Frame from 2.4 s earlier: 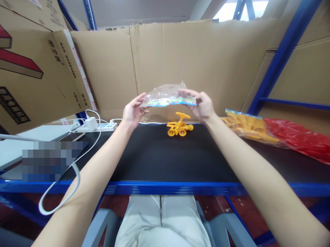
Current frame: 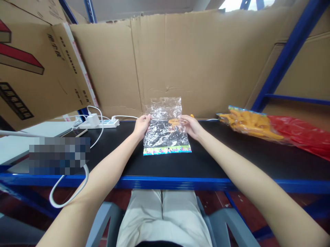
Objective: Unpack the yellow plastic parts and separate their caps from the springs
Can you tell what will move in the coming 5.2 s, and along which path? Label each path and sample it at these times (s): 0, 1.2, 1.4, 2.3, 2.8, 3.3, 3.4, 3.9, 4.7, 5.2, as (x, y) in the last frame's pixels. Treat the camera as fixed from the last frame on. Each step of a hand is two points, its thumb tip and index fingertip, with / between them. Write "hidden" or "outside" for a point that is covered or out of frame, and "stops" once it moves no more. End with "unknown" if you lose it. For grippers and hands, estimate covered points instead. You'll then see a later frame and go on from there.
clear plastic bag with colorful header: (166, 128) (165, 133) (158, 128) (160, 132) (163, 136) (174, 114) (175, 111) (169, 115) (169, 113) (172, 113)
left hand: (151, 114)/(151, 120) (147, 116)/(148, 120) (139, 116)/(140, 119) (141, 118)/(141, 120) (147, 117)/(147, 121) (146, 112)/(152, 122) (151, 114)/(154, 124) (157, 131)/(154, 129) (160, 132)/(155, 128) (159, 127)/(156, 126)
right hand: (179, 117)/(181, 118) (177, 120)/(182, 122) (171, 126)/(172, 129) (172, 136)/(174, 137) (175, 124)/(175, 126) (185, 119)/(187, 118) (184, 120)/(185, 118) (180, 123)/(181, 123) (181, 121)/(179, 123) (187, 119)/(186, 118)

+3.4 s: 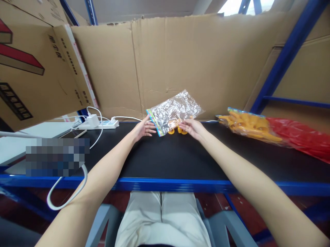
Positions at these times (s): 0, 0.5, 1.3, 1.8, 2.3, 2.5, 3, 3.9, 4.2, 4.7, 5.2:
clear plastic bag with colorful header: (174, 113) (169, 117) (168, 114) (172, 114) (173, 131) (168, 136) (168, 134) (163, 140) (164, 134) (168, 125) (174, 114)
left hand: (150, 116)/(154, 125) (156, 132)/(154, 130) (159, 133)/(155, 130) (159, 129)/(156, 128) (149, 118)/(150, 123) (155, 123)/(156, 127) (156, 123)/(154, 127) (148, 119)/(147, 125) (144, 117)/(146, 123) (174, 152)/(173, 127) (157, 133)/(174, 123)
right hand: (184, 121)/(185, 120) (180, 124)/(181, 124) (181, 123)/(179, 125) (186, 120)/(185, 120) (187, 119)/(187, 120) (181, 121)/(182, 124) (179, 119)/(182, 125) (174, 129)/(181, 133) (176, 127)/(180, 131) (179, 120)/(183, 125) (188, 110)/(188, 114)

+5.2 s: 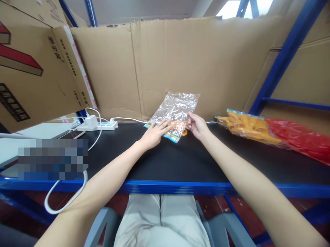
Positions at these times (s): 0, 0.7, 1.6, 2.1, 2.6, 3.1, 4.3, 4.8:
clear plastic bag with colorful header: (174, 115) (127, 124) (120, 120) (118, 122) (119, 124) (112, 122) (114, 125) (114, 125)
left hand: (156, 134)/(174, 125) (129, 134)/(131, 129) (121, 131)/(121, 126) (128, 132)/(117, 128) (135, 132)/(135, 129) (128, 136)/(128, 129) (154, 135)/(156, 131) (154, 136)/(156, 132)
right hand: (187, 111)/(187, 116) (178, 127)/(178, 129) (175, 134)/(176, 137) (174, 134)/(175, 138) (175, 135)/(175, 137) (174, 135)/(175, 137) (212, 112)/(211, 110) unknown

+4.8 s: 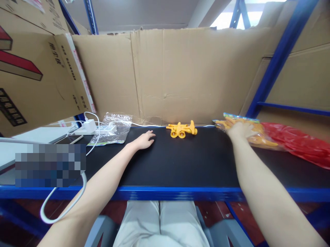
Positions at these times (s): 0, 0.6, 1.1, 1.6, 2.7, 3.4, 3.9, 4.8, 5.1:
clear plastic bag with colorful header: (247, 133) (245, 136) (243, 135) hidden (168, 134) (165, 134) (169, 136) (163, 128) (163, 129)
bunch of yellow plastic parts: (247, 132) (246, 134) (245, 133) hidden (165, 136) (164, 135) (170, 137) (164, 131) (164, 132)
left hand: (153, 140)/(155, 135) (153, 141)/(155, 136) (153, 141)/(156, 137) (153, 141)/(156, 137) (158, 136)/(158, 121) (150, 137)/(157, 128) (161, 140)/(164, 133) (156, 130)/(156, 127) (154, 132)/(154, 132)

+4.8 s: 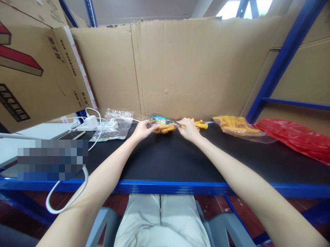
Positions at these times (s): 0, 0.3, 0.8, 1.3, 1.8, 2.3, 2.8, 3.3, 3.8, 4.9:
clear plastic bag with colorful header: (164, 124) (164, 125) (166, 122) (166, 120) (163, 120) (164, 112) (161, 119) (169, 130) (170, 132) (170, 137)
left hand: (157, 126)/(157, 124) (155, 128)/(155, 129) (156, 119)/(155, 124) (157, 120)/(156, 119) (155, 120)/(156, 121) (152, 112)/(152, 112) (147, 112)/(148, 113) (158, 126)/(158, 128) (158, 124)/(157, 126) (156, 127)/(151, 126)
right hand: (174, 124)/(172, 128) (177, 124)/(172, 124) (179, 120)/(174, 118) (178, 116)/(174, 116) (174, 122)/(172, 120) (182, 113)/(177, 110) (181, 117)/(173, 119) (179, 118)/(180, 121) (180, 122)/(184, 122) (175, 125)/(182, 124)

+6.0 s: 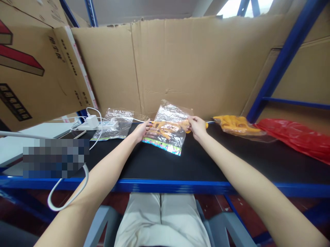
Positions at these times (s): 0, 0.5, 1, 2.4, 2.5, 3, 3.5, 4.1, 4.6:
clear plastic bag with colorful header: (169, 128) (169, 117) (167, 121) (168, 127) (170, 126) (172, 124) (172, 124) (167, 120) (165, 117)
left hand: (151, 120)/(152, 125) (161, 131)/(159, 133) (151, 120)/(148, 122) (153, 124)/(151, 124) (155, 124)/(152, 125) (159, 126)/(155, 131) (159, 125)/(156, 130) (150, 121)/(150, 126) (147, 121)/(147, 127)
right hand: (185, 114)/(189, 119) (186, 121)/(187, 121) (186, 119)/(190, 122) (181, 118)/(184, 123) (184, 116)/(187, 121) (186, 114)/(189, 118) (186, 115)/(189, 119) (179, 116)/(182, 123) (178, 117)/(181, 125)

